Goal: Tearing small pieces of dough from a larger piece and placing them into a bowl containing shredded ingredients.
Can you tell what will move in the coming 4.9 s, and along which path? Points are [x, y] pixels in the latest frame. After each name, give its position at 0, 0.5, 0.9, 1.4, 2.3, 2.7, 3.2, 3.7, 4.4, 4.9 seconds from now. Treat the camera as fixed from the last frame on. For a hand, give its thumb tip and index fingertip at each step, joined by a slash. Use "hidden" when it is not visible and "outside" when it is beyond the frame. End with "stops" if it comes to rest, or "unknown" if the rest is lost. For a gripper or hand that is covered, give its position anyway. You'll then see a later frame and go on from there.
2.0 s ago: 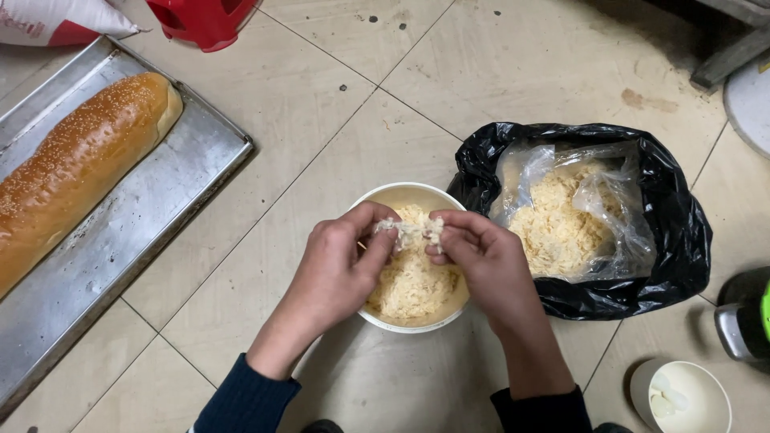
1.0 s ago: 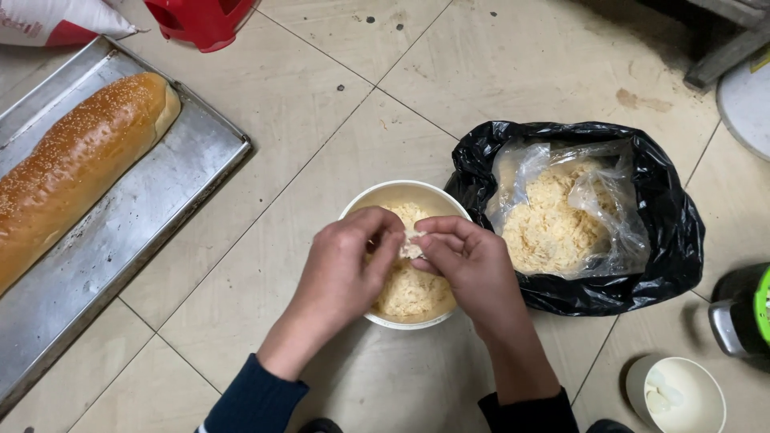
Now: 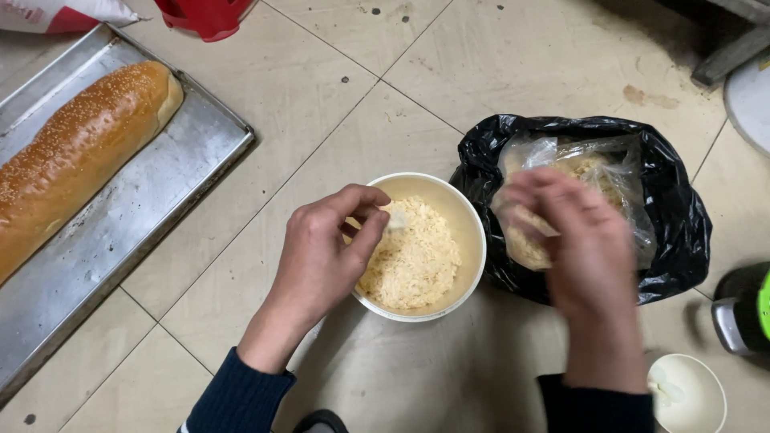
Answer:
clump of shredded cheese: hidden hidden [576, 215] [598, 200] [473, 225] [453, 229] [441, 230] [442, 240] [432, 233] [448, 234]
left hand: [380, 220]/[387, 204] [382, 228]/[392, 220] [396, 231]/[401, 224] [396, 237]/[404, 223] [396, 228]/[407, 230] [386, 226]/[398, 216] [392, 237]/[399, 225] [410, 252]/[413, 224] [387, 227]/[397, 218] [387, 220]/[384, 253]
right hand: [549, 185]/[535, 173] [527, 263]/[543, 237] [576, 221]/[583, 208] [627, 215]/[609, 181] [472, 224]/[466, 201] [452, 231]/[443, 207] [446, 236]/[439, 204] [430, 244]/[422, 213] [438, 242]/[426, 216] [438, 234]/[428, 225]

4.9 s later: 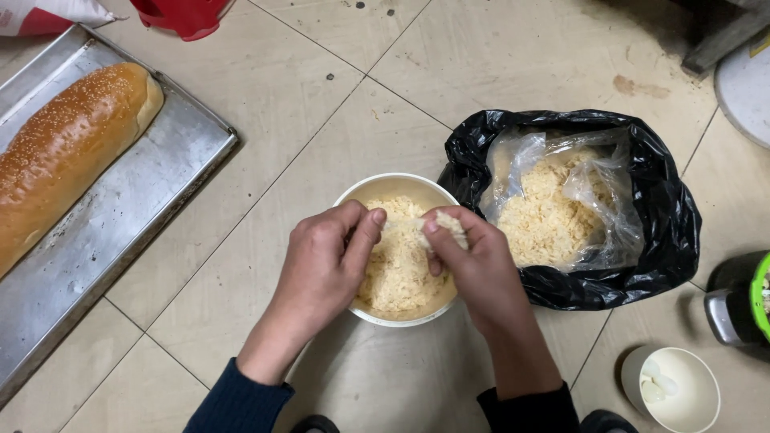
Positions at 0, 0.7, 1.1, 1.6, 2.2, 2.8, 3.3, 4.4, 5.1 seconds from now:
clump of shredded cheese: [440, 227] [421, 225] [440, 223] [419, 231] [417, 235] [413, 227] [411, 225] [409, 232] [416, 226]
left hand: [378, 214]/[376, 247] [403, 245]/[396, 229] [389, 232]/[384, 245] [381, 224]/[383, 239] [386, 219]/[380, 241] [386, 227]/[392, 217] [382, 229]/[380, 224] [397, 237]/[395, 231] [383, 226]/[387, 228]
right hand: [431, 227]/[421, 218] [425, 240]/[418, 208] [435, 228]/[423, 210] [418, 232]/[404, 215] [408, 235]/[400, 230] [423, 235]/[412, 209] [429, 231]/[425, 205] [418, 233]/[413, 213] [446, 218]/[434, 209]

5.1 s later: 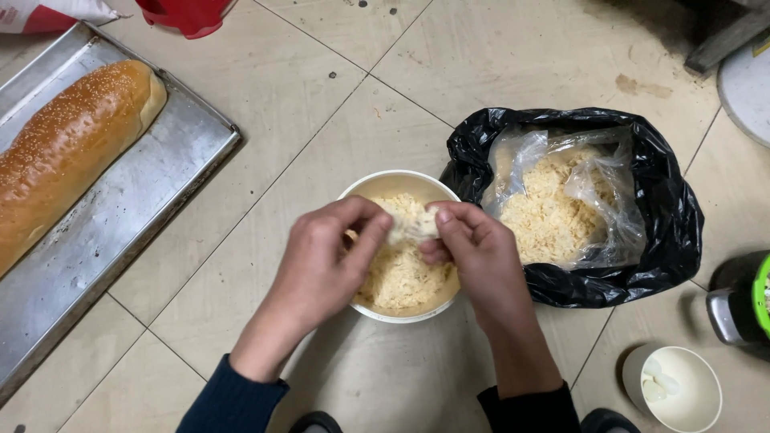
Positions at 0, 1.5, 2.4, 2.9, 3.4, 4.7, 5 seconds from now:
clump of shredded cheese: [415, 225] [407, 230] [389, 233] [412, 227] [419, 230] hidden hidden
left hand: [382, 224]/[386, 226] [376, 220]/[388, 207] [391, 235]/[402, 204] [387, 226]/[392, 230] [385, 238]/[389, 223] [375, 231]/[384, 223] [384, 238]/[390, 233]
right hand: [446, 217]/[433, 208] [427, 226]/[427, 216] [400, 244]/[403, 222] [430, 226]/[416, 230] [428, 234]/[418, 215] [525, 185]/[501, 183] [568, 239]/[577, 208]

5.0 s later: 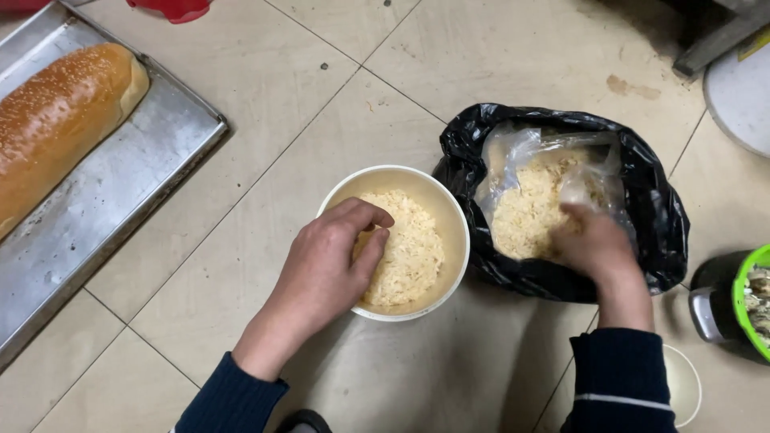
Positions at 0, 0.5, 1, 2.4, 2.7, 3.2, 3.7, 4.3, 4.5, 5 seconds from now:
clump of shredded cheese: hidden [555, 227] [576, 202] [412, 226] [405, 227] [402, 232] [415, 220] [406, 227] [422, 224] [410, 227]
left hand: [378, 237]/[384, 232] [391, 251]/[394, 247] [379, 247]/[386, 239] [384, 228]/[391, 211] [386, 219]/[387, 223] [381, 236]/[390, 221] [372, 213]/[370, 232] [386, 250]/[401, 212] [371, 232]/[386, 213] [374, 222]/[373, 226]
right hand: [557, 239]/[566, 208] [547, 232]/[557, 216] [586, 207]/[587, 194] [424, 226]/[418, 201] [415, 237]/[403, 209] [411, 233]/[403, 218] [426, 232]/[421, 208] [406, 239]/[405, 207] [428, 236]/[423, 204] [427, 228]/[422, 209]

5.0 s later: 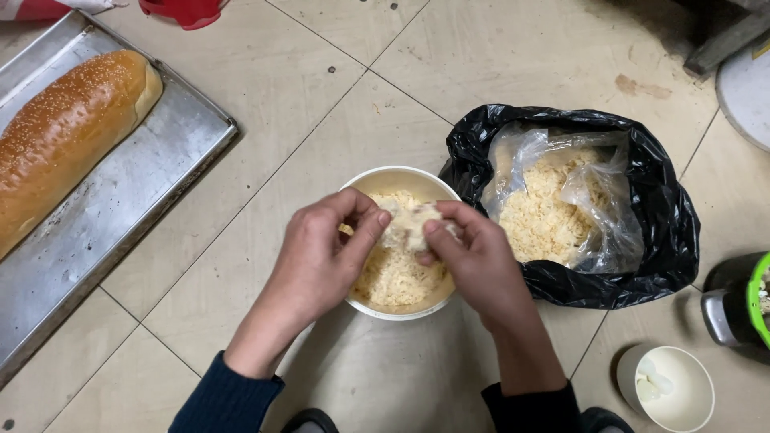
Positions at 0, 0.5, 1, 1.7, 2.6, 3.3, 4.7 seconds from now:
left hand: [379, 222]/[378, 225] [399, 245]/[407, 222] [378, 225]/[400, 195] [401, 245]/[401, 229] [383, 228]/[395, 214] [390, 230]/[394, 225] [402, 238]/[405, 219]
right hand: [432, 228]/[427, 209] [410, 243]/[411, 203] [415, 234]/[407, 217] [418, 243]/[410, 207] [437, 219]/[437, 204] [417, 227]/[413, 214] [410, 233]/[410, 209]

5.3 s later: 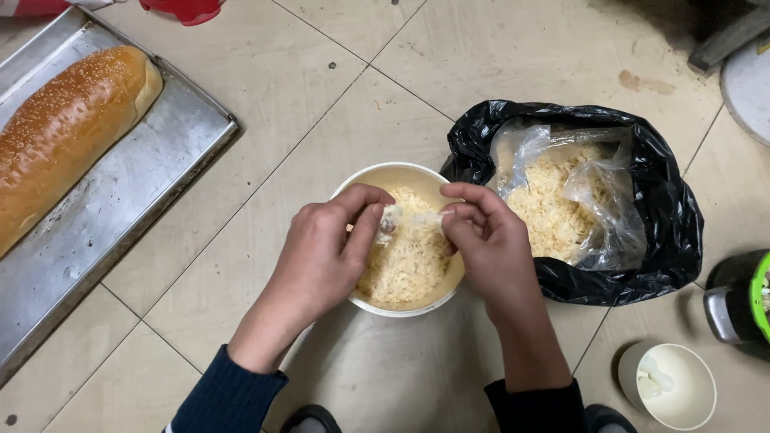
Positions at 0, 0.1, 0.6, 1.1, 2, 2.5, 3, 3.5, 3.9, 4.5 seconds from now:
clump of shredded cheese: hidden hidden hidden hidden hidden hidden [529, 216] [584, 198] [537, 175] [421, 216]
left hand: [374, 212]/[389, 207] [383, 219]/[400, 201] [394, 229]/[405, 201] [367, 217]/[378, 211] [404, 256]/[417, 236] [389, 233]/[401, 219] [395, 247]/[406, 231] [386, 228]/[394, 216] [413, 239]/[418, 186] [393, 223]/[407, 209]
right hand: [447, 224]/[445, 193] [416, 225]/[411, 197] [406, 230]/[404, 217] [442, 227]/[427, 207] [504, 234]/[524, 190] [533, 212]/[545, 201] [525, 226]/[533, 207] [589, 197]/[600, 186] [558, 185]/[562, 159] [417, 231]/[414, 204]

